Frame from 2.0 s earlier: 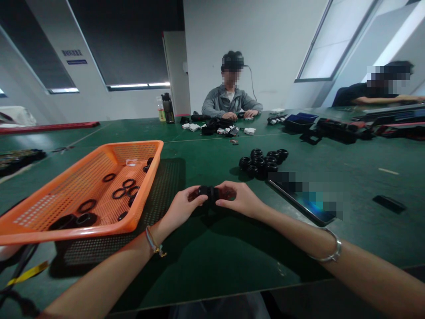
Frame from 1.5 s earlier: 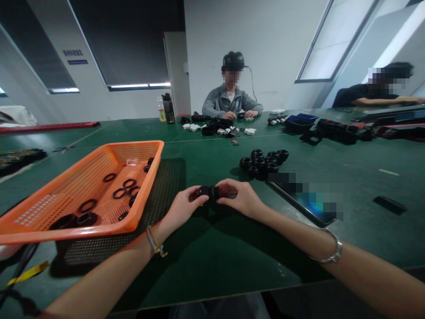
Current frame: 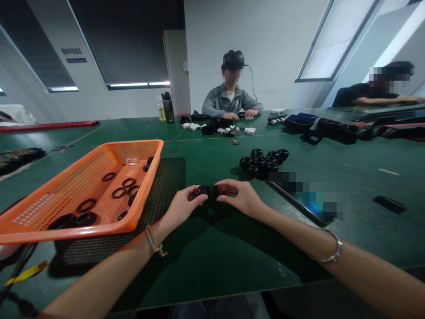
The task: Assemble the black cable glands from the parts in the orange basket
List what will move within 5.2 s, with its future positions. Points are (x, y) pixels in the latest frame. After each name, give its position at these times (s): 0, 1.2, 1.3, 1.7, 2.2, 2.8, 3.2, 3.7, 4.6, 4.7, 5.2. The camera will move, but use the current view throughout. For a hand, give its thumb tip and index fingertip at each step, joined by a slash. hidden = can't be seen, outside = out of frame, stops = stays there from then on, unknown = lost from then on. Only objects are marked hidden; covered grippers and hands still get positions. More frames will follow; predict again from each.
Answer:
right hand: (217, 200)/(213, 189) (216, 199)/(213, 189) (216, 201)/(212, 188) (217, 200)/(211, 188) (216, 199)/(211, 191) (218, 198)/(208, 187) (217, 197)/(211, 184) (217, 197)/(211, 187) (216, 196)/(212, 195) (216, 195)/(212, 196) (216, 192)/(216, 200)

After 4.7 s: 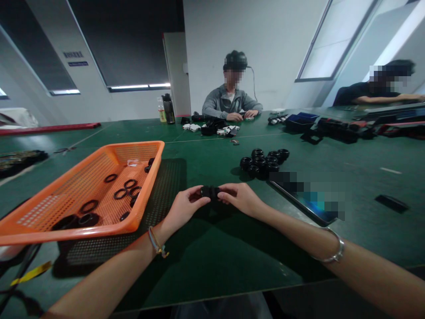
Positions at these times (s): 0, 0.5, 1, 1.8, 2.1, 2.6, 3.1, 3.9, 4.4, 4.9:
right hand: (217, 196)/(213, 196) (217, 192)/(217, 201) (217, 190)/(222, 204) (220, 197)/(213, 185) (219, 197)/(213, 187) (219, 196)/(213, 187) (218, 196)/(213, 187) (218, 194)/(213, 190) (217, 192)/(212, 190) (221, 199)/(215, 185)

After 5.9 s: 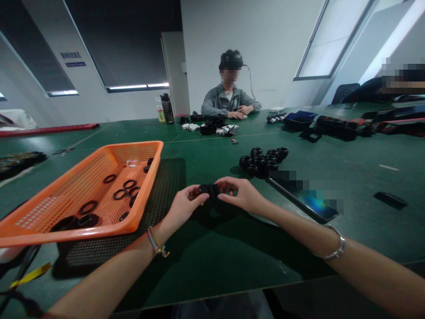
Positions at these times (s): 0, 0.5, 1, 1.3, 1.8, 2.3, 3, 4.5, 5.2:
left hand: (209, 196)/(207, 191) (209, 199)/(206, 187) (209, 193)/(205, 186) (212, 192)/(208, 196) (211, 200)/(212, 188) (212, 205)/(212, 186) (213, 203)/(209, 183) (211, 206)/(210, 191) (212, 198)/(212, 189)

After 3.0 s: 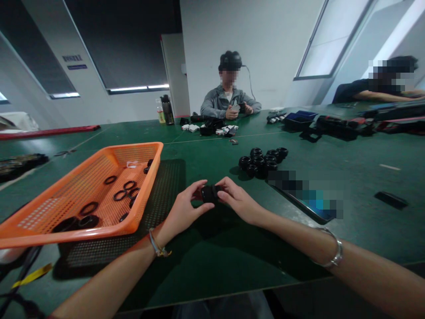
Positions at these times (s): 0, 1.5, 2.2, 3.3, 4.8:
black cable gland: (210, 194) (209, 198) (211, 194) (221, 203) (217, 200)
left hand: (212, 203)/(208, 184) (210, 207)/(209, 191) (211, 199)/(212, 190) (214, 209)/(220, 196) (220, 209)/(215, 186)
right hand: (217, 193)/(216, 192) (217, 197)/(214, 193) (219, 195)/(215, 190) (223, 189)/(225, 199) (224, 185)/(225, 196)

